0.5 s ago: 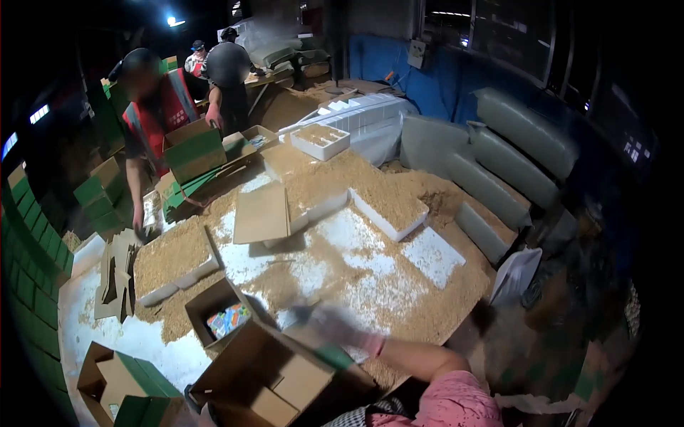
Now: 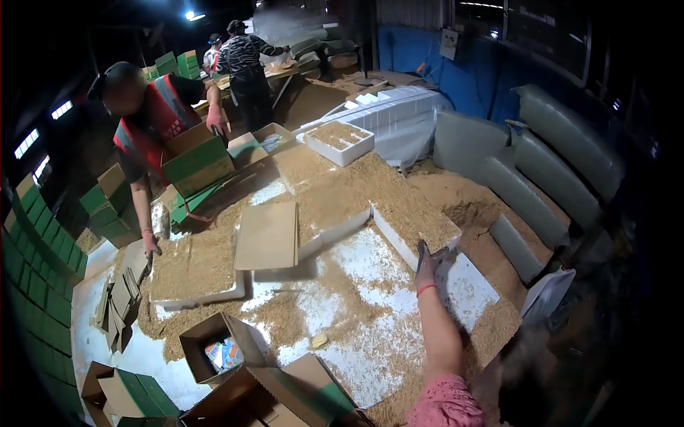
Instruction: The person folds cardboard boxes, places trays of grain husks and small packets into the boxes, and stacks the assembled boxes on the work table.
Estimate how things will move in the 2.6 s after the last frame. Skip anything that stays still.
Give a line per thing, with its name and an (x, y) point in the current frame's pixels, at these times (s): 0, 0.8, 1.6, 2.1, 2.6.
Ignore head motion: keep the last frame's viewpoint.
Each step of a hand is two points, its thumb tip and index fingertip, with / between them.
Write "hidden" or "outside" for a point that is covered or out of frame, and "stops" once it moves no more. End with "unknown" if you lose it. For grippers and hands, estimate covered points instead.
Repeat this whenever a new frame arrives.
white foam tray of grain husks: (414, 221) outside (262, 423) stops
flat brown cardboard sheet: (266, 235) (266, 235) (262, 236) (261, 249) (253, 296)
left hand: outside/(195, 420) (191, 426)/(182, 403) (181, 357)/(180, 344) (220, 340)/(217, 337) (167, 342)/(173, 337)
right hand: (428, 242)/(442, 245) outside/(278, 391) (265, 277)/(270, 243) (275, 262)/(273, 246) (267, 321)/(254, 302)

